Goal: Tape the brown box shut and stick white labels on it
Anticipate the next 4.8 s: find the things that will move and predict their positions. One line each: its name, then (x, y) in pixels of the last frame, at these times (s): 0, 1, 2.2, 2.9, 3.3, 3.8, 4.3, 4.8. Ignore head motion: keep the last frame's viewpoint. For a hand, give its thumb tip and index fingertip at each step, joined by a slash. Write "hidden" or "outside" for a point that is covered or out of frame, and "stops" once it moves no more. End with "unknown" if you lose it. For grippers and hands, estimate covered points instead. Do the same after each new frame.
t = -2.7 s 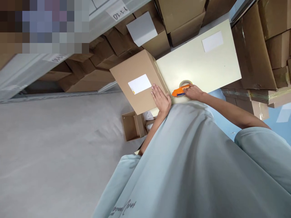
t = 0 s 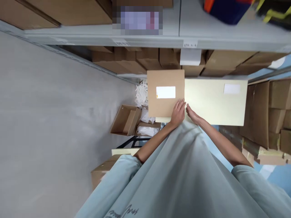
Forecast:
brown cardboard box with white label: (166, 93) (186, 102) (195, 98) stops
white label with yellow corner: (232, 89) (232, 89) (225, 89) (234, 86) (221, 86) (217, 87) stops
left hand: (184, 109)/(187, 103) (171, 108)/(168, 103) unknown
right hand: (186, 102)/(183, 102) (210, 109)/(209, 108) (233, 91)/(232, 91) (238, 89)/(233, 89) (227, 89)/(223, 83) (223, 84)/(223, 86) stops

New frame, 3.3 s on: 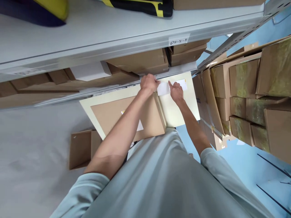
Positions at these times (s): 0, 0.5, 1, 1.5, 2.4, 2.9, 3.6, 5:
white label with yellow corner: (164, 88) (163, 88) (164, 88) (164, 88) (164, 90) (163, 89) (155, 92) (44, 176)
left hand: (159, 82)/(157, 84) (157, 85)/(155, 86) (156, 85)/(154, 86) (156, 87)/(155, 86) (158, 86)/(156, 88) (158, 87)/(156, 87) (154, 88)/(149, 92) outside
right hand: (173, 88)/(169, 81) (170, 82)/(171, 84) (169, 82)/(171, 84) (169, 82)/(171, 84) (171, 85)/(171, 84) (172, 87)/(173, 88) (171, 87)/(173, 89) (42, 194)/(71, 178)

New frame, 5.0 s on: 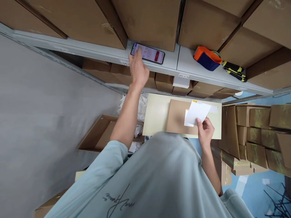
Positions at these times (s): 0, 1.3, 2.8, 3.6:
white label with yellow corner: (197, 113) (202, 125) (193, 126) (193, 123)
left hand: (160, 62)/(152, 61) (203, 127)/(202, 129) (141, 99)/(140, 99) (191, 125)/(187, 126)
right hand: (198, 119)/(197, 121) (207, 130)/(204, 128) (200, 130)/(200, 131) (199, 127)/(198, 127)

